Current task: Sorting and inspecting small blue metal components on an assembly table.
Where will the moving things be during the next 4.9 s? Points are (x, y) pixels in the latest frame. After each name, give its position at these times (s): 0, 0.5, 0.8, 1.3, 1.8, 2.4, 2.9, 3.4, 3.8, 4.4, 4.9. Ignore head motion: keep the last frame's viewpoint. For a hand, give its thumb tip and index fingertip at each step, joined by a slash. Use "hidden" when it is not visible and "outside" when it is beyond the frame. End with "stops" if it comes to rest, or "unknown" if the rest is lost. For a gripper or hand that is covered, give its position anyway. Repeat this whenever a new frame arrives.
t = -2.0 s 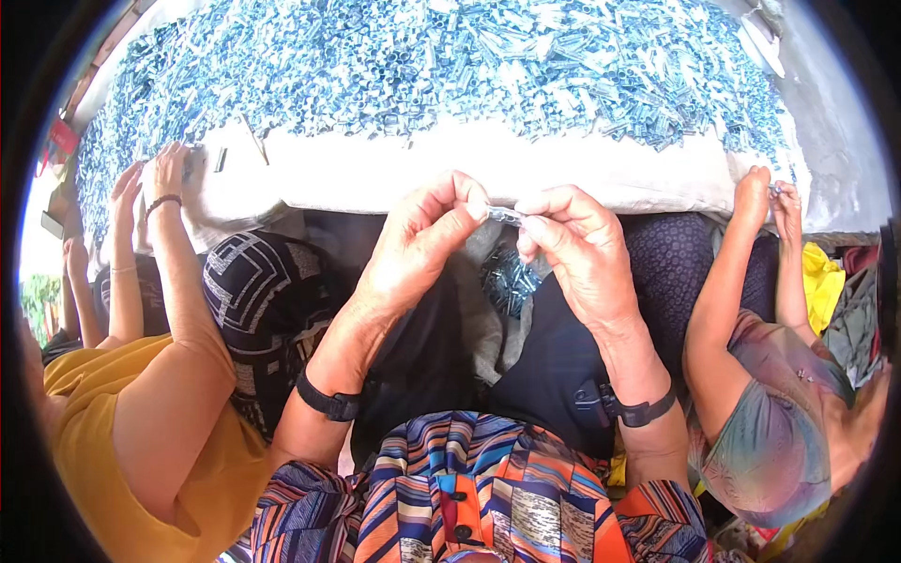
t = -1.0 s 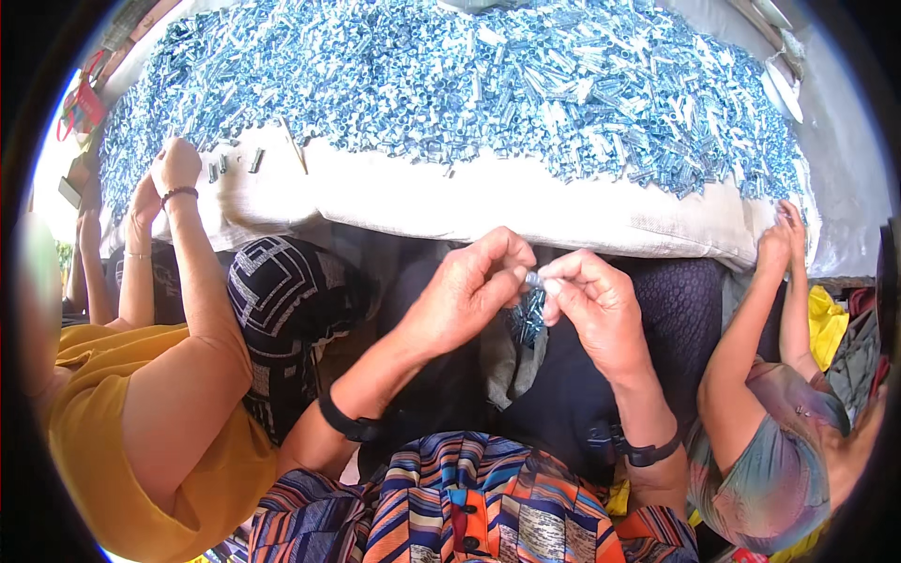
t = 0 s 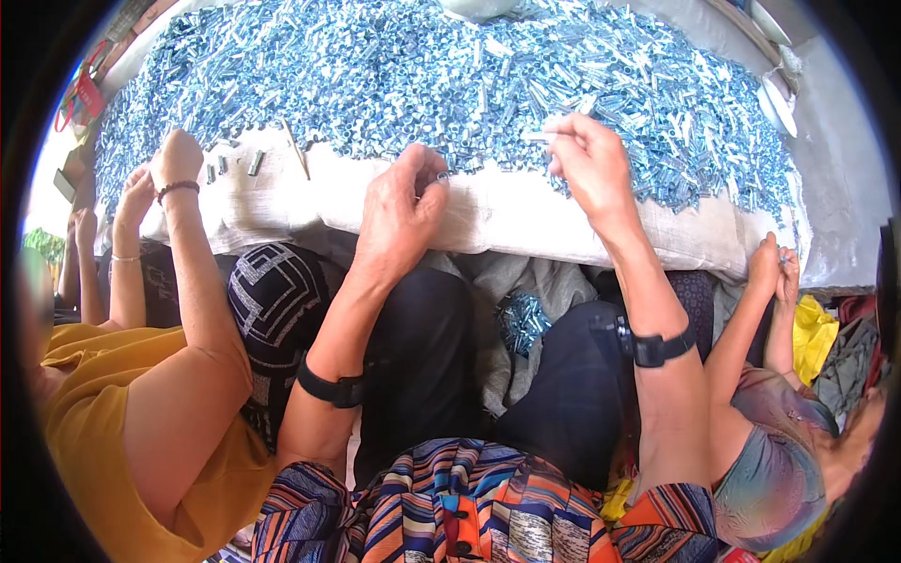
blue metal sleeve: (536, 137) (549, 253) (567, 269) (560, 325) hidden hidden hidden hidden hidden hidden hidden
small blue metal nut: (441, 176) (528, 248) (550, 266) hidden hidden hidden hidden hidden hidden hidden hidden
blue metal sleeve: hidden hidden hidden hidden hidden (522, 113) (557, 226) (578, 269) (573, 273) (552, 359) hidden
small blue metal nut: hidden hidden hidden hidden hidden hidden (531, 201) (567, 262) (565, 269) hidden hidden
left hand: (438, 181)/(437, 173) (518, 240)/(524, 235) (537, 261)/(543, 258) (553, 334)/(544, 320) (466, 158)/(469, 146) (476, 157)/(467, 151) (529, 198)/(527, 203) (564, 260)/(568, 257) (560, 269)/(563, 264) (542, 375)/(538, 348) (481, 166)/(489, 147)
right hand: (555, 140)/(550, 136) (576, 252)/(568, 251) (591, 273)/(585, 270) (579, 313)/(569, 320) (569, 186)/(565, 191) (527, 118)/(523, 108) (568, 232)/(558, 231) (593, 275)/(587, 270) (589, 277)/(584, 275) (567, 349)/(560, 357) (583, 162)/(576, 150)

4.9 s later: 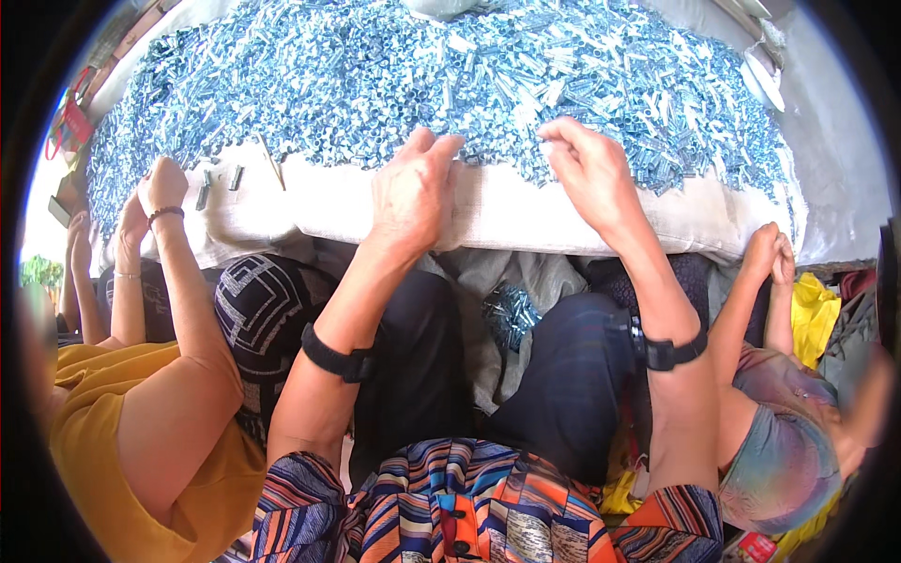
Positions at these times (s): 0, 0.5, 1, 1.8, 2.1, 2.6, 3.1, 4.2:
blue metal sleeve: hidden hidden (540, 214) (529, 329) (499, 334) hidden hidden hidden
small blue metal nut: hidden (448, 160) (501, 217) hidden hidden hidden hidden hidden
blue metal sleeve: hidden hidden hidden hidden hidden hidden (546, 168) (532, 292)
left hand: (450, 165)/(457, 145) (458, 167)/(452, 158) (493, 219)/(503, 211) (523, 344)/(506, 323) (483, 252)/(482, 244) (469, 168)/(460, 157) (454, 179)/(449, 168) (525, 301)/(518, 290)
right hand: (554, 151)/(547, 140) (531, 125)/(526, 109) (563, 207)/(558, 208) (551, 308)/(542, 323) (545, 259)/(548, 260) (525, 107)/(518, 97) (550, 163)/(547, 159) (554, 275)/(548, 285)

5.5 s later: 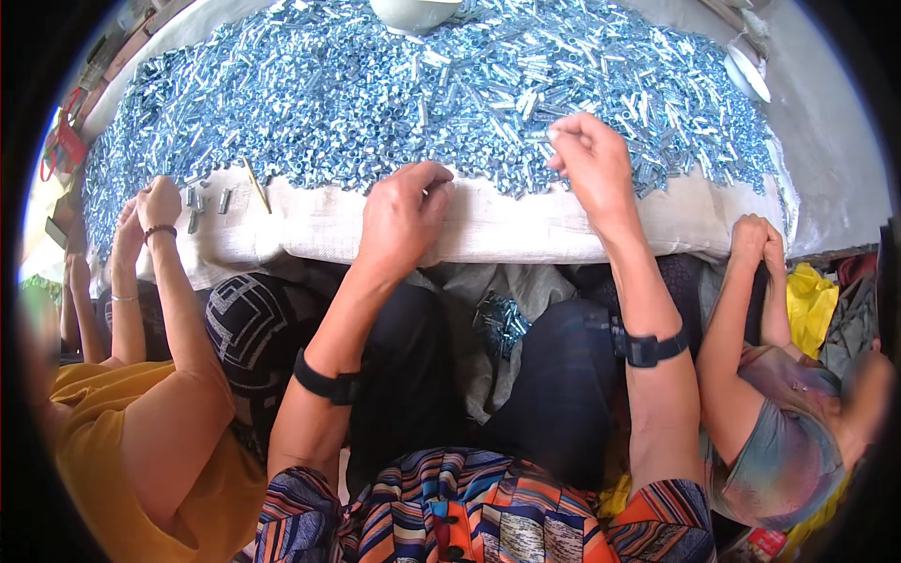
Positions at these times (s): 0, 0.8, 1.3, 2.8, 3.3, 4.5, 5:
blue metal sleeve: (538, 137) (515, 256) (514, 338) hidden hidden hidden hidden
blue metal sleeve: hidden hidden hidden (515, 224) (526, 258) hidden hidden
small blue metal nut: hidden hidden hidden (485, 216) (508, 257) hidden hidden
left hand: (444, 190)/(446, 176) (492, 259)/(490, 247) (509, 361)/(501, 333) (475, 216)/(488, 205) (495, 252)/(503, 250) (448, 171)/(450, 160) (461, 166)/(457, 157)
right hand: (558, 136)/(554, 134) (540, 255)/(532, 253) (531, 322)/(523, 328) (543, 227)/(528, 216) (553, 257)/(546, 250) (538, 186)/(532, 186) (509, 130)/(501, 111)

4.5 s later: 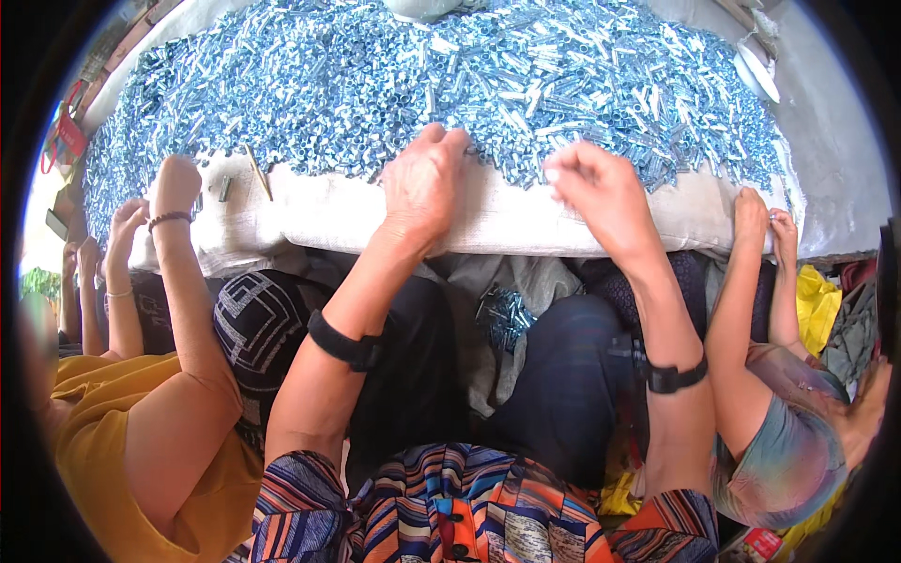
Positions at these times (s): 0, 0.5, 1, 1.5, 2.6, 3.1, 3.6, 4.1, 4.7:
blue metal sleeve: hidden (496, 85) (520, 213) (526, 270) hidden hidden hidden hidden hidden
blue metal sleeve: hidden hidden hidden hidden hidden (557, 138) (544, 235) (543, 257) (517, 324)
small blue metal nut: hidden hidden hidden hidden hidden (472, 145) (513, 228) (528, 254) hidden
left hand: (459, 159)/(461, 148) (472, 155)/(468, 145) (489, 212)/(489, 209) (510, 267)/(506, 263) (476, 162)/(474, 148) (463, 154)/(457, 148) (512, 234)/(522, 221) (523, 257)/(524, 251) (504, 342)/(505, 316)
right hand: (552, 177)/(546, 177) (522, 119)/(514, 100) (547, 206)/(541, 206) (554, 264)/(547, 265) (539, 127)/(536, 109) (556, 135)/(562, 134) (569, 230)/(566, 229) (570, 257)/(565, 255) (533, 313)/(527, 321)

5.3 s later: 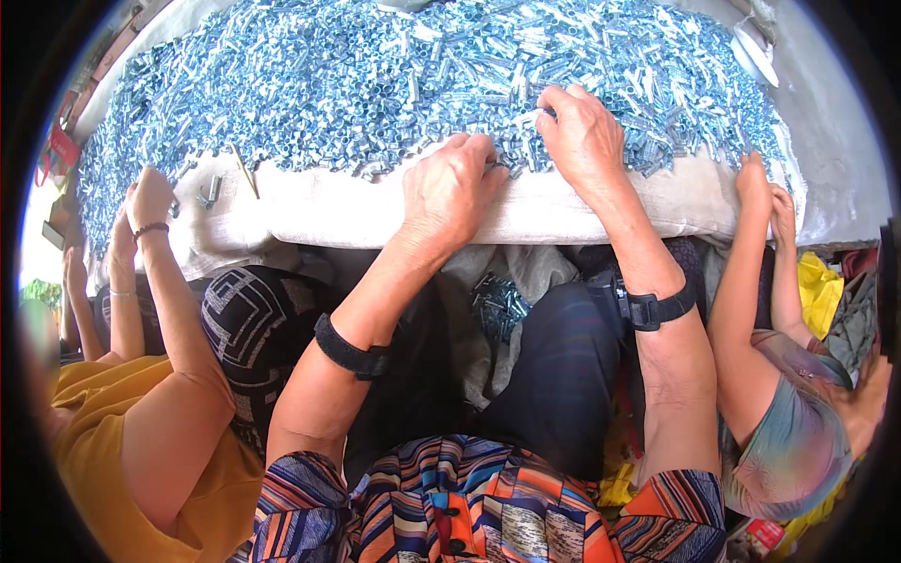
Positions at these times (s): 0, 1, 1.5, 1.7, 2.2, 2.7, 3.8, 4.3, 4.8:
blue metal sleeve: (531, 117) (531, 234) (516, 264) (518, 255) (513, 311) hidden hidden hidden hidden
small blue metal nut: (494, 163) (506, 233) hidden hidden hidden hidden hidden hidden hidden
blue metal sleeve: hidden hidden hidden hidden hidden hidden (529, 215) (522, 249) hidden
left hand: (499, 174)/(484, 164) (493, 233)/(499, 226) (496, 268)/(489, 263) (497, 254)/(493, 250) (499, 318)/(505, 303) (476, 157)/(477, 142) (499, 217)/(502, 209) (498, 245)/(495, 247) (463, 211)/(462, 206)
right hand: (544, 117)/(550, 106) (560, 233)/(554, 233) (546, 254)/(534, 265) (548, 248)/(539, 256) (534, 289)/(530, 304) (560, 144)/(555, 132) (555, 209)/(551, 208) (549, 249)/(542, 247) (552, 201)/(552, 202)

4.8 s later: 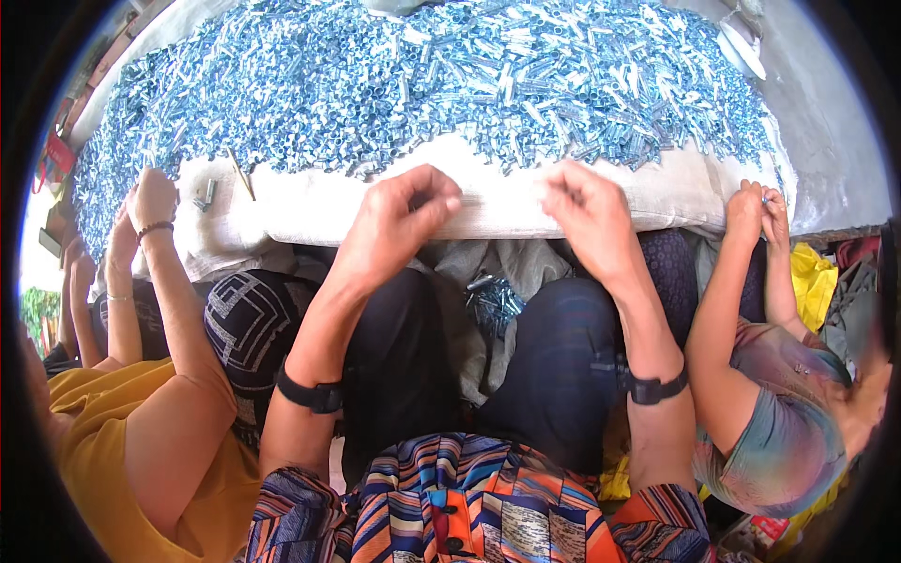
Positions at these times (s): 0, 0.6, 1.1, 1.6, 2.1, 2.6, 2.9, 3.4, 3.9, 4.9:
blue metal sleeve: hidden hidden hidden hidden (503, 195) (496, 234) (493, 268) hidden hidden hidden
small blue metal nut: hidden hidden hidden hidden (465, 202) (481, 234) hidden hidden hidden hidden
blue metal sleeve: hidden hidden hidden hidden hidden hidden hidden hidden (568, 135) (490, 230)
left hand: (454, 206)/(453, 201) (465, 144)/(462, 136) (449, 168)/(436, 161) (429, 170)/(425, 166) (451, 199)/(455, 197) (474, 231)/(472, 233) (476, 267)/(480, 257) (438, 192)/(433, 183) (450, 165)/(447, 155) (468, 217)/(473, 222)
right hand: (541, 193)/(541, 195) (524, 139)/(530, 134) (512, 142)/(508, 131) (506, 124)/(504, 124) (525, 183)/(520, 187) (520, 229)/(513, 226) (519, 253)/(506, 265) (570, 148)/(578, 144) (572, 150)/(576, 141) (513, 229)/(506, 230)

